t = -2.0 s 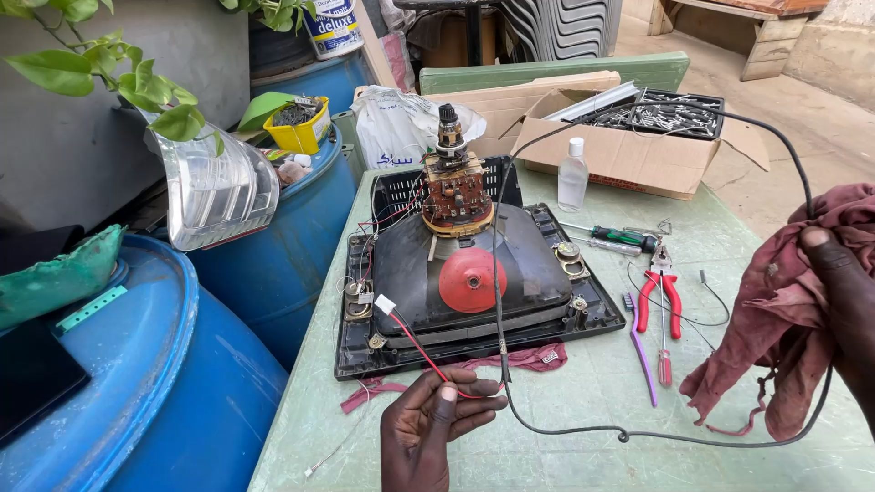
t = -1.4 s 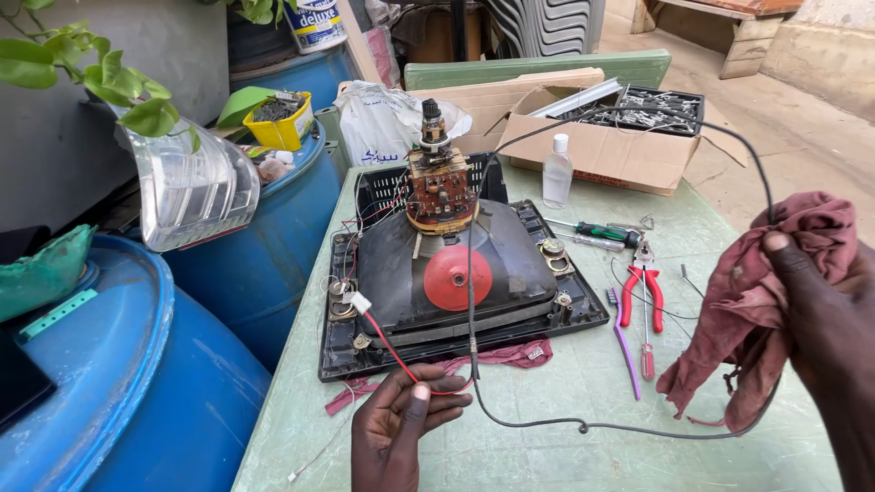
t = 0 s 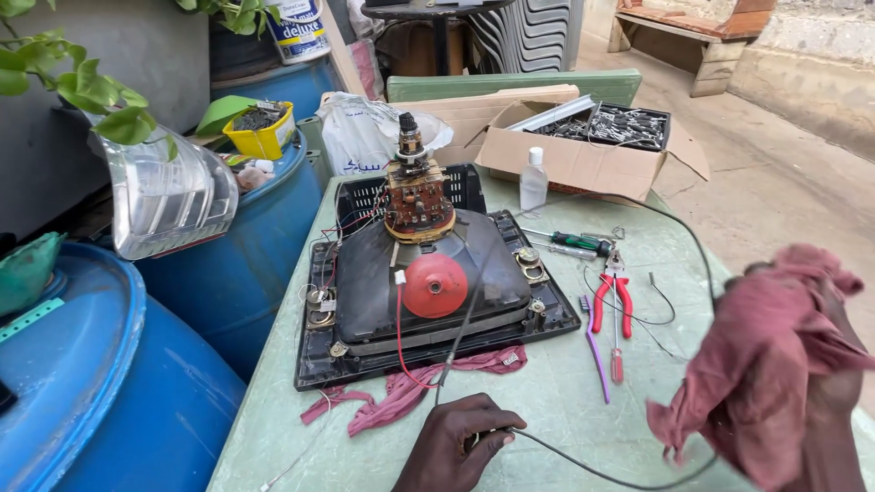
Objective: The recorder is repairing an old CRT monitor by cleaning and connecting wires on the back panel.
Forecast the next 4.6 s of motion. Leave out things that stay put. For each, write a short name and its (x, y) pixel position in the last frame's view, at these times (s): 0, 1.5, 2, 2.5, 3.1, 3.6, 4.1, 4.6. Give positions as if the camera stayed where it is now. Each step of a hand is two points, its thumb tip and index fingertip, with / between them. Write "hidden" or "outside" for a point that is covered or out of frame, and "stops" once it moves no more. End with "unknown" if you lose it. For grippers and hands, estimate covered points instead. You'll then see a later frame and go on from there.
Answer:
black cable loop with red lead and white connector: (450, 358) (511, 339) (488, 352) (468, 341) (446, 341) (452, 347) (447, 349) (448, 353)
crumpled dusty-pink rag: (759, 362) (587, 395) stops
left hand: (508, 439)/(521, 424) (581, 381)/(596, 360) (568, 387)/(583, 377) (552, 384)/(567, 374) (517, 383)/(527, 362) (532, 396)/(538, 385) (528, 413)/(535, 403) (529, 410)/(536, 404)
right hand: (824, 283)/(783, 265) (602, 405)/(605, 362) (586, 405)/(592, 387) (574, 410)/(593, 406) (606, 386)/(612, 365) (552, 411)/(542, 409) (554, 414)/(553, 421) (554, 425)/(545, 393)

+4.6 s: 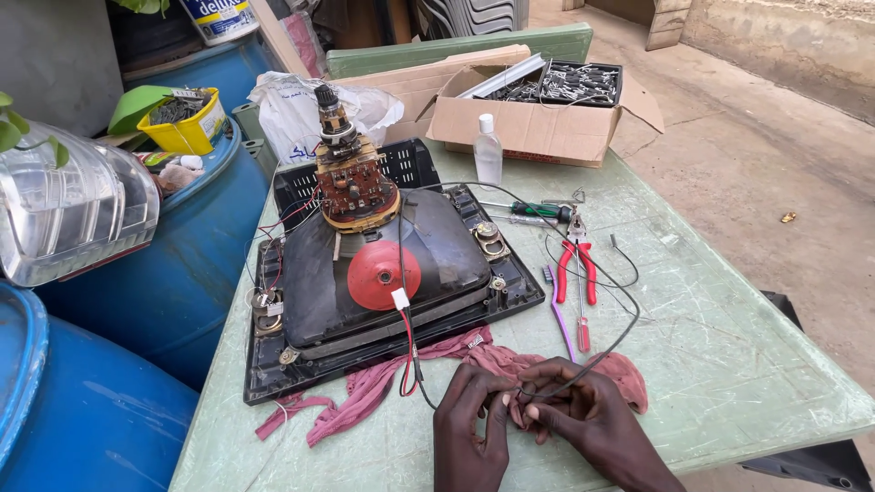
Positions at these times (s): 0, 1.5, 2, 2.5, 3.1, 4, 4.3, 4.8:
black cable loop with red lead and white connector: (413, 348) (417, 350) (410, 357) (412, 354) (414, 358) (411, 359) (409, 358) (418, 370)
right hand: (530, 409)/(518, 377) (539, 390)/(531, 388) (548, 380)/(538, 375) (538, 394)/(526, 390) (531, 399)/(527, 402) (537, 382)/(530, 387) (545, 366)/(531, 373) (555, 371)/(538, 377)

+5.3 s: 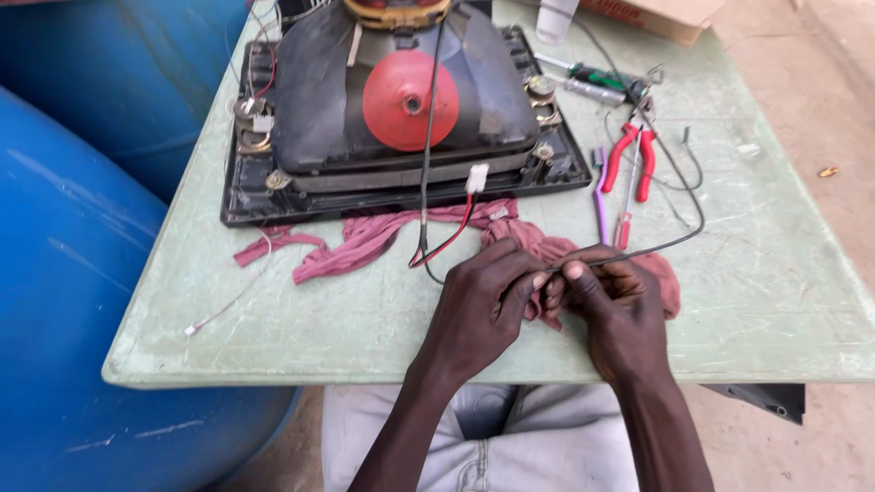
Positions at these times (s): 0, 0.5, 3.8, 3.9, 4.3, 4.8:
left hand: (535, 278)/(535, 273) (530, 286)/(545, 264) (524, 267)/(525, 254) (530, 268)/(533, 255) (526, 258)/(530, 246) (526, 258)/(536, 244)

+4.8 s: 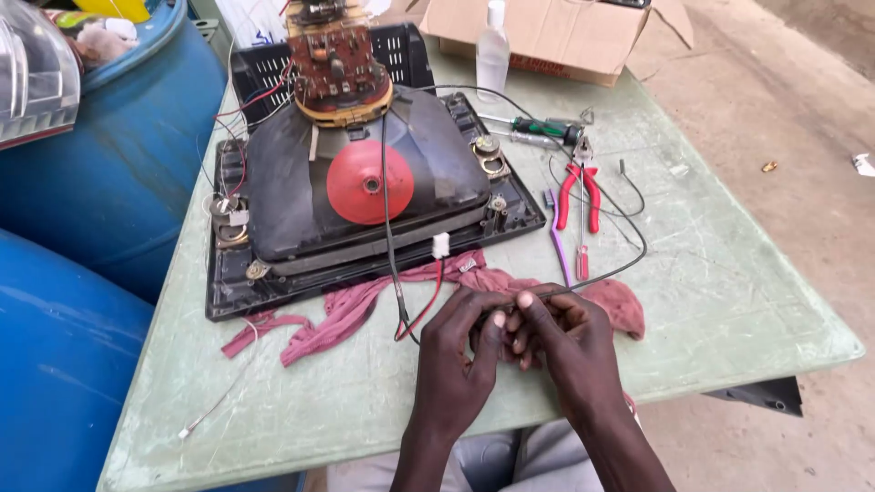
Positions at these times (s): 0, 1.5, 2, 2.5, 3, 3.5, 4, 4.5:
black cable loop with red lead and white connector: (396, 284) (393, 290) (389, 288) (400, 291) (397, 288) (388, 296) (379, 293) (348, 280)
crumpled dusty-pink rag: (554, 294) (554, 294) (543, 310) (534, 309) (582, 302) (583, 308) (571, 324) (541, 323)
left hand: (499, 317)/(507, 302) (498, 324)/(503, 318) (488, 315)/(488, 304) (498, 316)/(501, 313) (510, 340)/(511, 334) (495, 347)/(499, 340) (474, 353)/(475, 347) (503, 364)/(501, 348)
right hand: (525, 300)/(512, 312) (542, 295)/(517, 309) (516, 342)/(525, 301) (546, 314)/(543, 281) (604, 262)/(585, 272) (598, 275)/(577, 278) (608, 280)/(590, 287) (562, 308)/(544, 293)

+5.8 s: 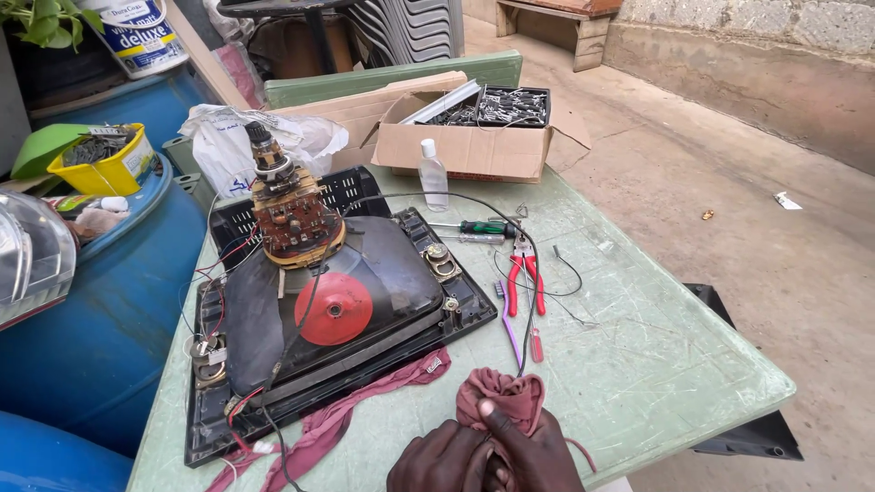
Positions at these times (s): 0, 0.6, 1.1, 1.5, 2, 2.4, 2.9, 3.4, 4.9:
black cable loop with red lead and white connector: (278, 366) (283, 362) (281, 357) (275, 348) (277, 350) (256, 358) (280, 360) (299, 366) (335, 283)
crumpled dusty-pink rag: (502, 403) (486, 406) (539, 394) (538, 386) (557, 399) (471, 419) (506, 399) (514, 420) (487, 421)
left hand: (491, 457)/(487, 434) (468, 457)/(464, 454) (448, 481)/(437, 480) (448, 466)/(440, 463) (450, 457)/(442, 456) (449, 447)/(446, 431) (444, 482)/(431, 488) outside outside
right hand: (494, 401)/(485, 397) (477, 397)/(470, 400) (579, 330)/(534, 342) (600, 365)/(559, 351) (585, 369)/(546, 339) (477, 425)/(454, 397) (531, 315)/(510, 331) (545, 328)/(532, 337) (516, 337)/(502, 344)

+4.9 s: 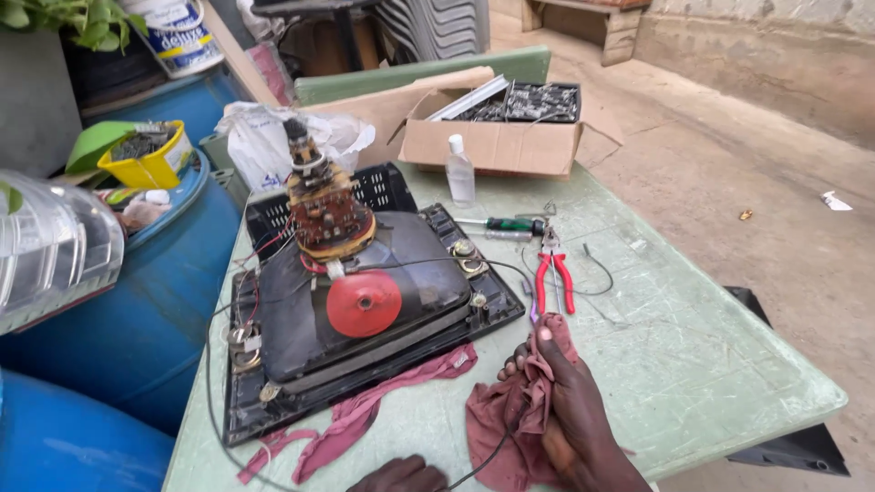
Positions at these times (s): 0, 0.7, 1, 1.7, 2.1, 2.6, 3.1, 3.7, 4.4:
black cable loop with red lead and white connector: (362, 269) (383, 263) (359, 249) (368, 282) (457, 295) (441, 299) (424, 303) (427, 308) (441, 329)
crumpled dusty-pink rag: (513, 410) (512, 406) (498, 413) (510, 407) (493, 408) (488, 403) (465, 378) (464, 376) (467, 387)
left hand: (440, 491)/(436, 486) (469, 478)/(468, 472) (450, 464)/(450, 461) (485, 437)/(487, 402) (469, 479)/(460, 477) (507, 489)/(497, 479) (486, 465)/(483, 460) (461, 427)/(479, 423) (475, 445)/(474, 421)
right hand: (544, 327)/(529, 334) (532, 308)/(522, 326) (500, 352)/(492, 362) (507, 383)/(493, 390) (504, 345)/(495, 368) (488, 357)/(483, 375) (452, 353)/(448, 369) (450, 362)/(439, 376) (448, 389)/(439, 387)

